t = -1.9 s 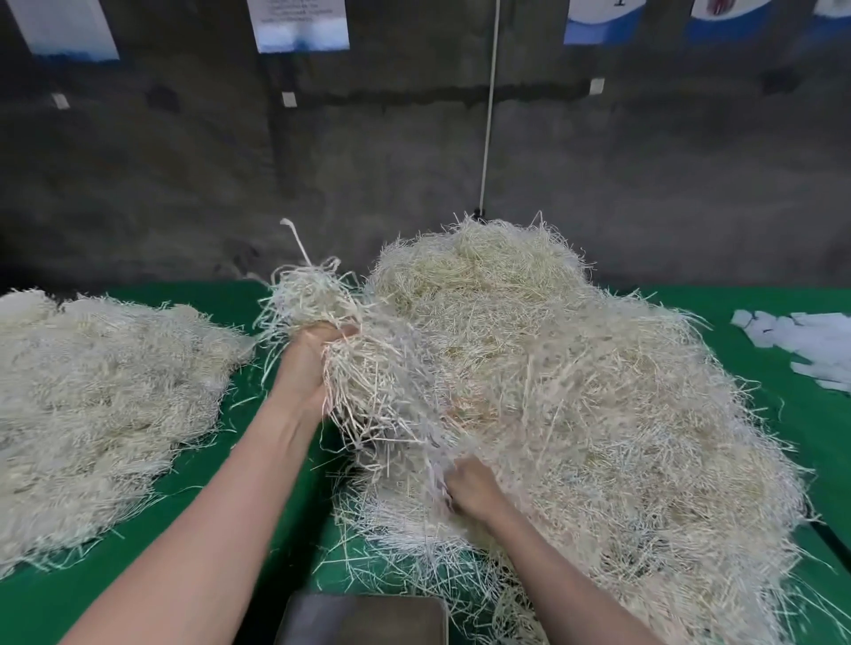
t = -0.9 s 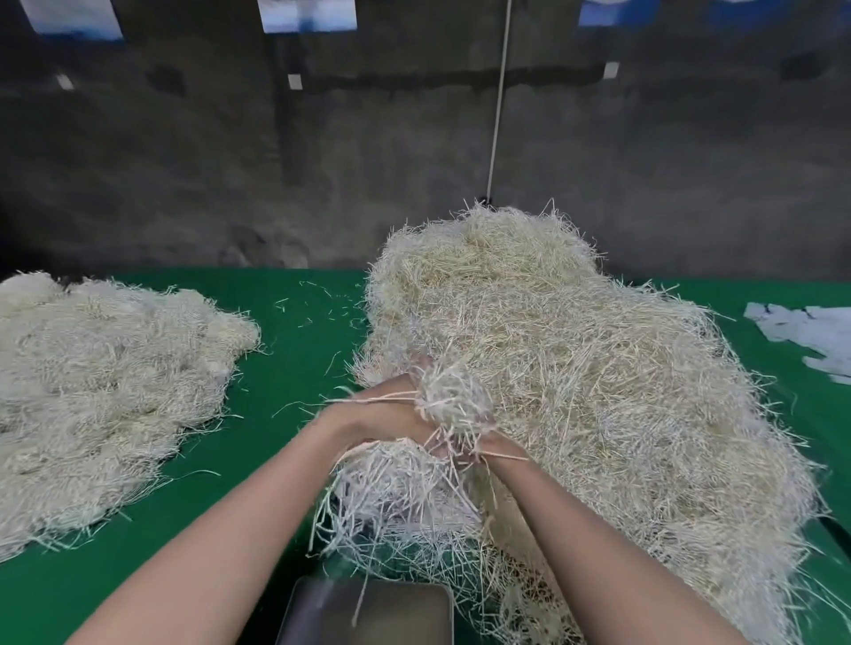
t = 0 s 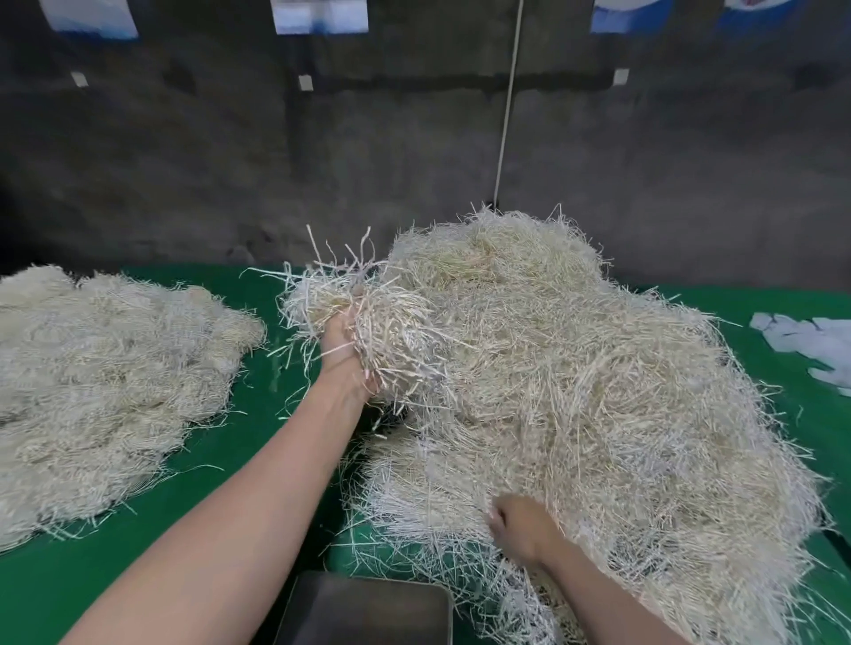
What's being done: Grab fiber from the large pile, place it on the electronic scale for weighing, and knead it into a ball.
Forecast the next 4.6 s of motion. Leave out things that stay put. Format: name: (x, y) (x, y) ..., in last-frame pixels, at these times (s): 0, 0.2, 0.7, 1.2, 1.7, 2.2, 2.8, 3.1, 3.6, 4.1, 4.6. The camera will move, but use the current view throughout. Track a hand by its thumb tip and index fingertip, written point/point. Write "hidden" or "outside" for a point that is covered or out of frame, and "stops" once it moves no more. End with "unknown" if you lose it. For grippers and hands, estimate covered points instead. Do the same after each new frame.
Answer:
pale fiber ball: (364, 326) (357, 326) (360, 410) (363, 527) (345, 526) outside (294, 530) (307, 579) (341, 619) outside outside
right hand: (490, 503)/(497, 525) (476, 428)/(460, 427) unknown

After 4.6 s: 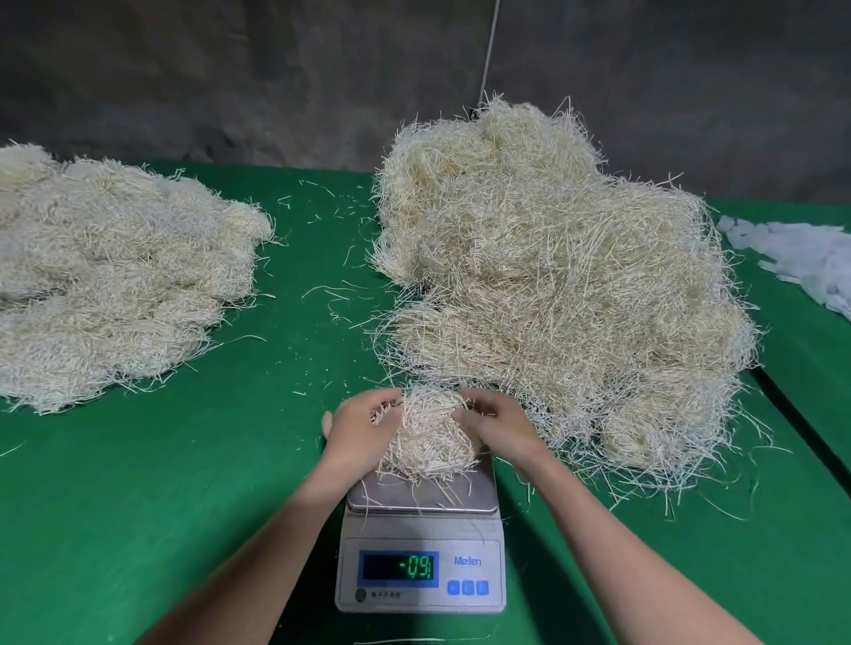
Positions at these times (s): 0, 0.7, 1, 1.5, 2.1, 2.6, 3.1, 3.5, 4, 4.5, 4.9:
pale fiber ball: (425, 434) (424, 435) (424, 435) (424, 435) (404, 443) (449, 363) (434, 343) (472, 341) (462, 340) (463, 346) (483, 317)
left hand: (397, 402)/(400, 382) (402, 348)/(400, 327) (403, 350)/(405, 337) (387, 359)/(391, 349) (375, 402)/(364, 407) (436, 315)/(453, 333) (419, 312)/(428, 310) (464, 291)/(433, 294) (441, 310)/(451, 326) (430, 290)/(433, 316) (450, 273)/(474, 299)
right hand: (450, 410)/(456, 387) (492, 360)/(492, 314) (486, 369)/(477, 332) (482, 381)/(467, 351) (410, 468)/(408, 402) (447, 298)/(500, 249) (413, 334)/(427, 301) (494, 290)/(481, 317) (478, 299)/(467, 338) (481, 292)/(478, 301) (507, 263)/(490, 272)

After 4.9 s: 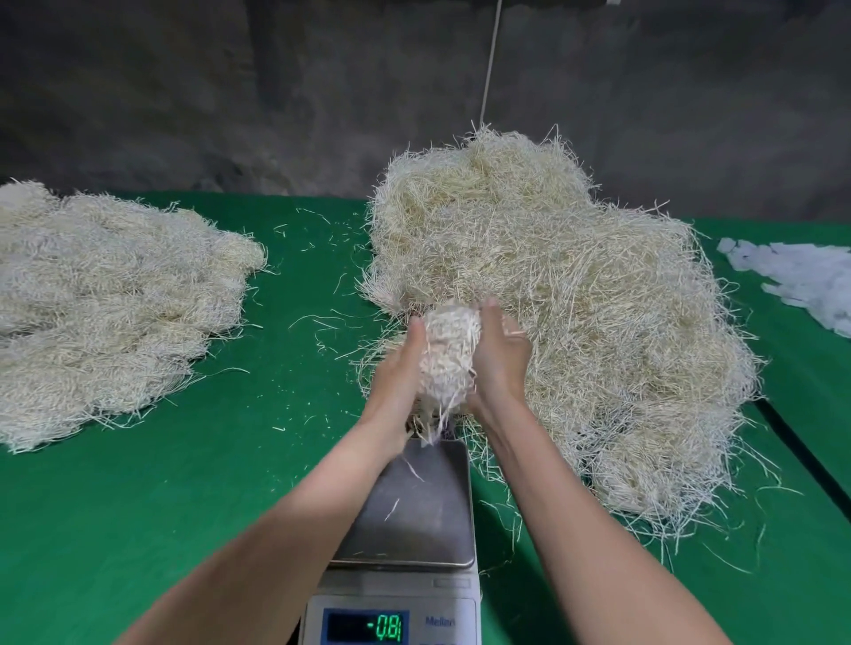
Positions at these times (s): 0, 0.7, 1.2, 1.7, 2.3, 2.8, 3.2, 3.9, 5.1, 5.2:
pale fiber ball: (448, 359) (448, 381) (431, 400) (415, 370) (420, 369) (441, 396) (416, 372) (418, 388) (195, 348) (179, 345)
left hand: (415, 313)/(443, 338) (425, 345)/(440, 368) (440, 329)/(427, 332) (403, 338)/(417, 359) (410, 362)/(416, 374) (448, 327)/(460, 334) (391, 331)/(415, 360) (423, 345)/(404, 346) (191, 357)/(186, 353) unknown
right hand: (478, 300)/(463, 308) (459, 339)/(445, 347) (449, 318)/(436, 312) (401, 376)/(409, 368) (418, 368)/(417, 372) (441, 307)/(432, 305) (415, 372)/(414, 389) (417, 349)/(424, 330) (270, 410)/(284, 395) unknown

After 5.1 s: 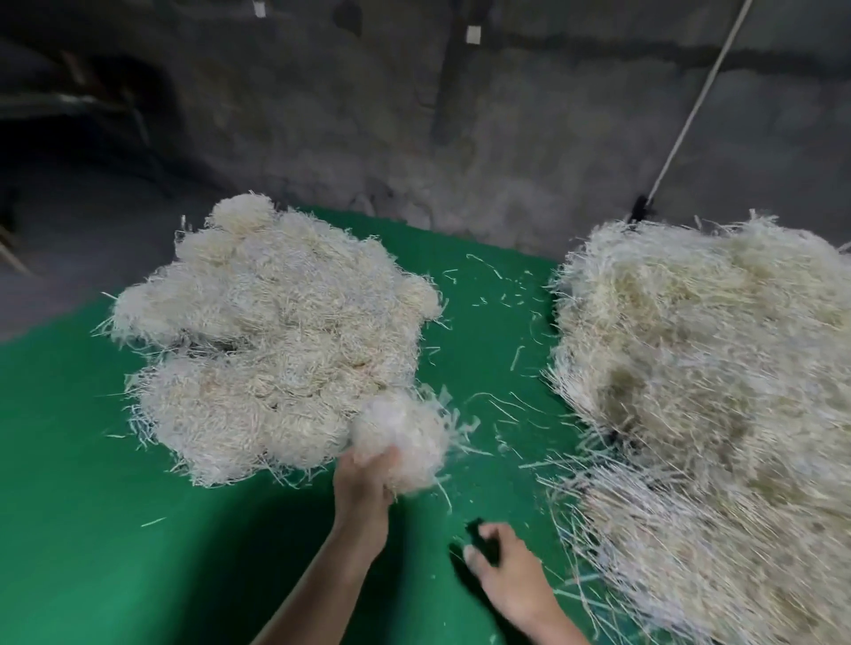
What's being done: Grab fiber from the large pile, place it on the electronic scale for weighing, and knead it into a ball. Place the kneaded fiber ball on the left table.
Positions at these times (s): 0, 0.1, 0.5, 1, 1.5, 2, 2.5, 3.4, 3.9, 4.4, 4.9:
pale fiber ball: (402, 439) (382, 426) (318, 385) (257, 346) hidden hidden hidden hidden hidden hidden hidden

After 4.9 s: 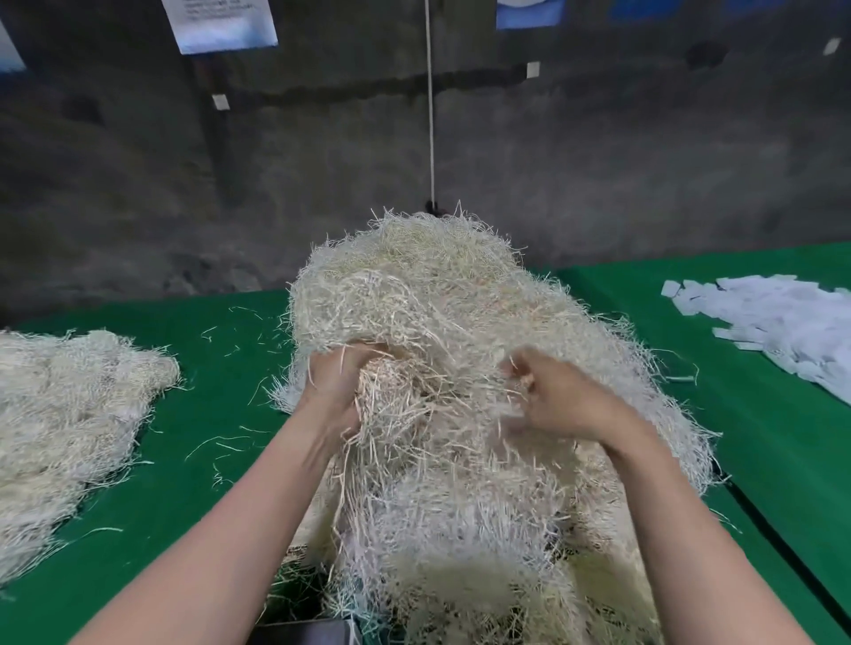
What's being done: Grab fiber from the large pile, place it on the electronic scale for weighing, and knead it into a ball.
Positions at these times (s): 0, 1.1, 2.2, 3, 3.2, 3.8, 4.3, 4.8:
loose clump of pale fiber: (386, 348) (349, 309) (349, 304) (372, 316) (332, 296) (343, 306) (342, 322) (343, 323)
left hand: (402, 357)/(397, 348) (369, 304)/(370, 294) (367, 289)/(367, 291) (377, 283)/(378, 280) (357, 271)/(356, 260) (374, 286)/(363, 271) (368, 292)/(370, 275) (358, 309)/(353, 303)
right hand: (490, 432)/(492, 365) (441, 468)/(438, 469) (378, 468)/(387, 429) (422, 410)/(423, 366) (460, 493)/(451, 479) (408, 481)/(399, 446) (401, 415)/(453, 263) (445, 489)/(441, 472)

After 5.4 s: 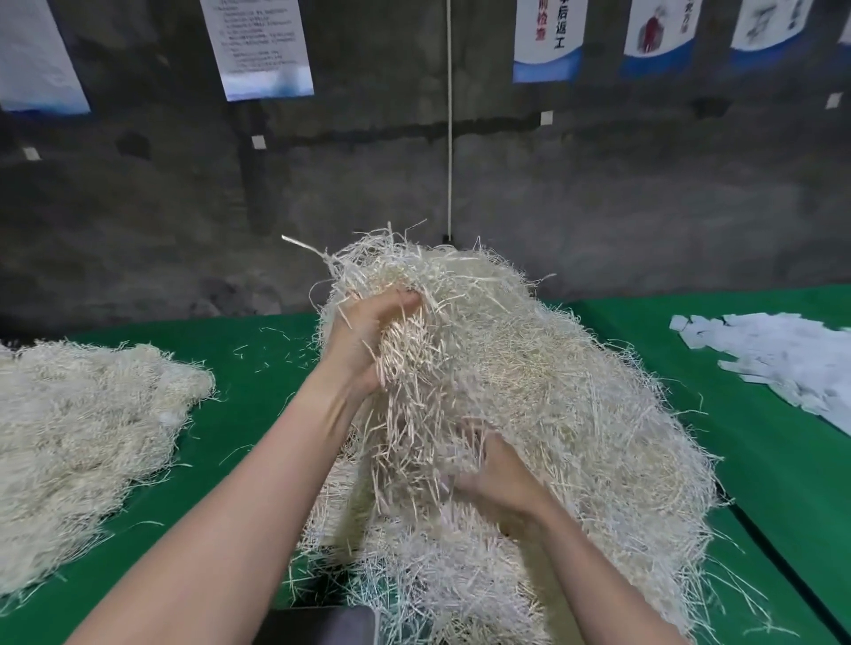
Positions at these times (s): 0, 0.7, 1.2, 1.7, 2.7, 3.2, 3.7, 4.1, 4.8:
loose clump of pale fiber: (399, 322) (377, 301) (356, 267) (396, 300) (392, 378) (364, 354) (418, 407) (386, 408) (324, 353)
left hand: (424, 303)/(425, 302) (390, 278)/(387, 274) (375, 248)/(369, 239) (410, 288)/(422, 274) (390, 370)/(378, 368) (354, 351)/(354, 349) (391, 404)/(402, 406) (352, 403)/(367, 380) (302, 350)/(317, 352)
right hand: (431, 483)/(465, 418) (460, 501)/(472, 478) (462, 503)/(469, 500) (416, 373)/(427, 311) (445, 440)/(440, 431) (453, 451)/(455, 386) (447, 435)/(440, 427) (427, 416)/(427, 416) (501, 478)/(507, 482)

